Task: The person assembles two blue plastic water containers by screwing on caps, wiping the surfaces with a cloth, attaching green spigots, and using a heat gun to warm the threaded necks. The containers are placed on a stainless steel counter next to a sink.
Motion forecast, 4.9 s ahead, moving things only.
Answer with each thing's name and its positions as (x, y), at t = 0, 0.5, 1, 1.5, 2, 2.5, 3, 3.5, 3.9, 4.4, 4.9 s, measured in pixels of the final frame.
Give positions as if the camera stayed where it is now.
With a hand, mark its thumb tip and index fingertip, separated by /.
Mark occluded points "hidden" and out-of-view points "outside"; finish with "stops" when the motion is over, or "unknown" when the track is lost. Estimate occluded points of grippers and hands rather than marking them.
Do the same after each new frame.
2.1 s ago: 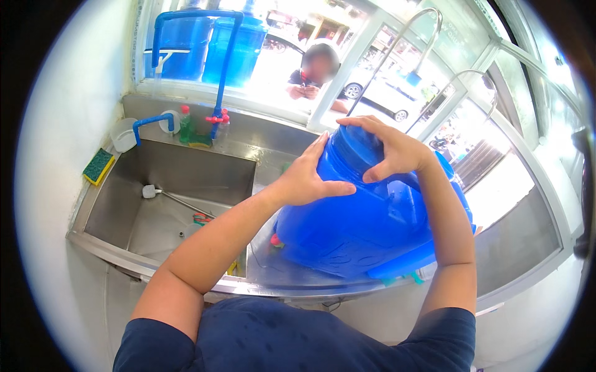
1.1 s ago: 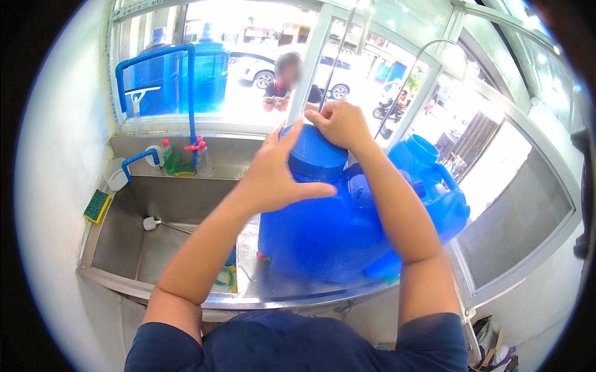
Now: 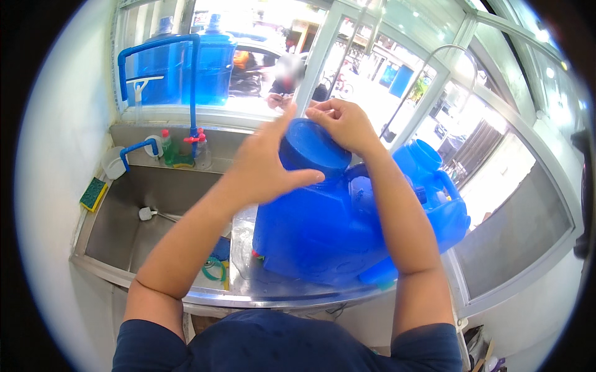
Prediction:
large blue screw cap: (315, 147) (321, 145) (309, 151) (304, 148) (312, 151) (306, 151) (307, 148) (311, 156) (310, 157) (312, 140) (299, 141)
left hand: (321, 191)/(297, 106) (333, 181)/(303, 117) (327, 187)/(293, 118) (259, 132)/(242, 111) (319, 184)/(302, 113) (312, 181)/(321, 117) (305, 181)/(323, 123) (308, 194)/(312, 131) (317, 191)/(306, 135) (311, 177)/(294, 107) (337, 157)/(298, 117)
right hand: (310, 116)/(318, 114) (307, 120)/(307, 122) (306, 121)/(303, 124) (314, 116)/(320, 125) (311, 121)/(321, 136) (314, 128)/(323, 139) (322, 131)/(329, 152) (333, 157)/(344, 155) (344, 186)/(350, 169) (339, 173)/(354, 163) (339, 176)/(353, 166)

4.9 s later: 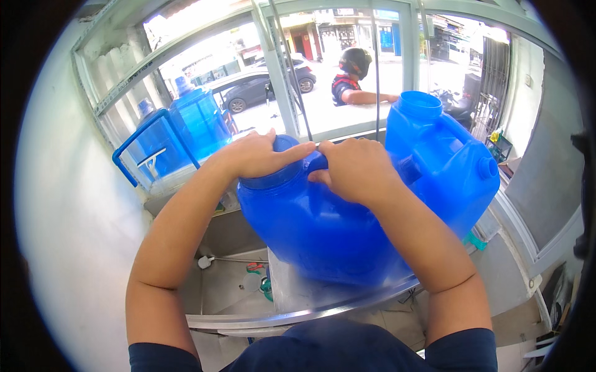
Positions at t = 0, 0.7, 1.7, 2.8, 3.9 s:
dark blue water container with red spigot: (326, 221) (326, 220) (326, 219) (324, 223) (337, 226)
large blue screw cap: (272, 160) (276, 157) (279, 160) (275, 165) (268, 178)
left hand: (307, 160)/(268, 136) (279, 201)/(295, 140) (296, 182)/(300, 143) (305, 175)/(307, 141) (298, 179)/(298, 166)
right hand: (316, 178)/(332, 159) (319, 176)/(329, 153) (318, 177)/(327, 155) (320, 155)/(334, 150) (372, 310)/(380, 314)

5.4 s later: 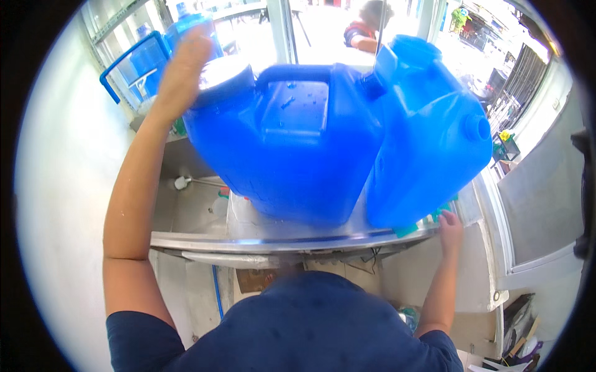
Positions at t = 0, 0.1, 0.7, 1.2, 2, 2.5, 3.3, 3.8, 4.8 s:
grey cloth: hidden hidden hidden hidden (234, 227) (217, 233) (198, 203) (195, 202) (179, 200)
left hand: (221, 48)/(229, 32) (188, 54)/(194, 36) (223, 244)/(217, 218) (223, 247)/(219, 221) (232, 239)/(228, 218) (214, 220)/(226, 208) (201, 213)/(201, 208) (197, 198)/(197, 190) (178, 205)/(175, 208)
right hand: (440, 219)/(444, 213) (439, 219)/(443, 213) (365, 277)/(364, 278) (301, 255)/(302, 261) (240, 222)/(245, 223) (208, 234)/(212, 236) (201, 199)/(204, 195) (195, 209)/(198, 206) (181, 200)/(181, 195)

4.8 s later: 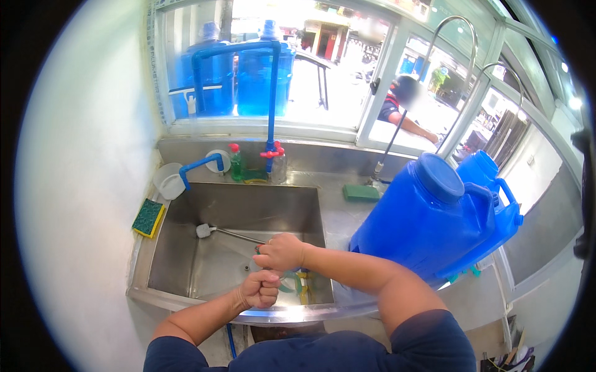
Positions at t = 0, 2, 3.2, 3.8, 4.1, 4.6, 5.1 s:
grey cloth: (268, 267) (480, 262) (418, 210) (470, 216) (424, 276) (477, 198) (450, 168)
left hand: (276, 275)/(266, 277) (481, 274)/(480, 268) (453, 172)/(428, 153) (435, 161)/(413, 148) (431, 164)/(413, 148) (431, 159)/(412, 144) (431, 152)/(407, 120)
right hand: (266, 267)/(267, 260) (479, 262)/(484, 250) (409, 237)/(408, 227) (440, 231)/(450, 216) (415, 283)/(417, 268) (470, 172)/(461, 169) (456, 157)/(435, 155)

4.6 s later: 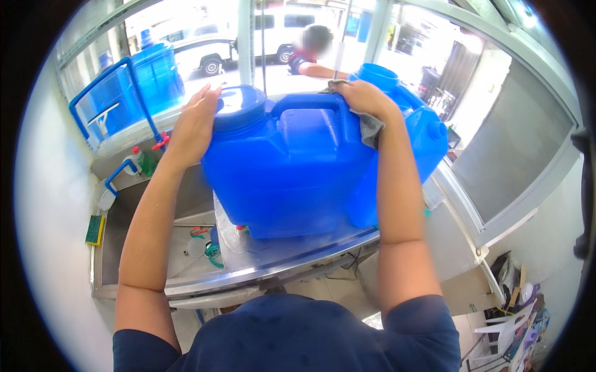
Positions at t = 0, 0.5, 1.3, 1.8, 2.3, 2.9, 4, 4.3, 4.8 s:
grey cloth: (363, 116) (248, 91) (240, 85) (264, 109) (270, 115) (229, 151) (177, 188) (229, 116) (233, 173)
left hand: (213, 94)/(219, 87) (193, 89)/(195, 70) (249, 139)/(212, 95) (285, 183)/(259, 130) (278, 177)/(259, 134) (190, 154)/(196, 146) (183, 178)/(180, 158) (237, 122)/(227, 94) (250, 171)/(248, 154)
right hand: (334, 87)/(328, 89) (233, 76)/(231, 86) (229, 96)/(234, 90) (257, 111)/(275, 106) (266, 127)/(282, 117) (237, 169)/(236, 147) (176, 240)/(164, 226) (281, 84)/(291, 70) (289, 94)/(304, 87)

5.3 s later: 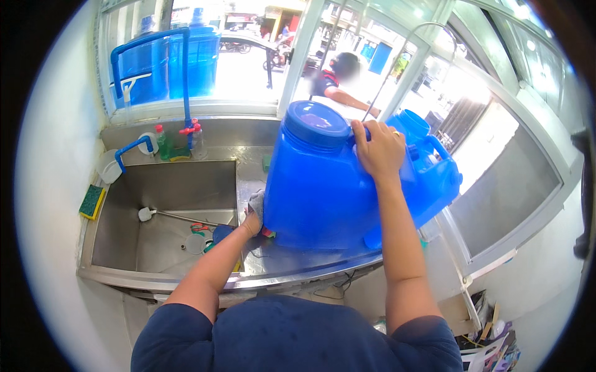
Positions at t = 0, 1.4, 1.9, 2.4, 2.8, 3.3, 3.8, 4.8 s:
dark blue water container with red spigot: (331, 191) (331, 191) (331, 191) (328, 177) (315, 176) (320, 181) (324, 181) (327, 177)
large blue screw cap: (318, 122) (318, 122) (318, 122) (310, 105) (311, 96) (336, 98) stops
grey cloth: (257, 205) (360, 179) (398, 164) (383, 171) (355, 165) (363, 209) (342, 122) (350, 145)
left hand: (271, 211)/(270, 194) (321, 141)/(300, 105) (317, 145)/(291, 106) (299, 124)/(286, 91) (287, 94)/(289, 78) (339, 161)/(320, 127) (358, 200)/(330, 135) (357, 200)/(335, 137)
right hand: (354, 124)/(366, 131) (316, 163)/(340, 148) (385, 177)/(387, 162) (395, 146)/(392, 141) (350, 185)/(379, 158) (355, 224)/(366, 192) (344, 103)/(323, 93) (350, 122)/(330, 123)

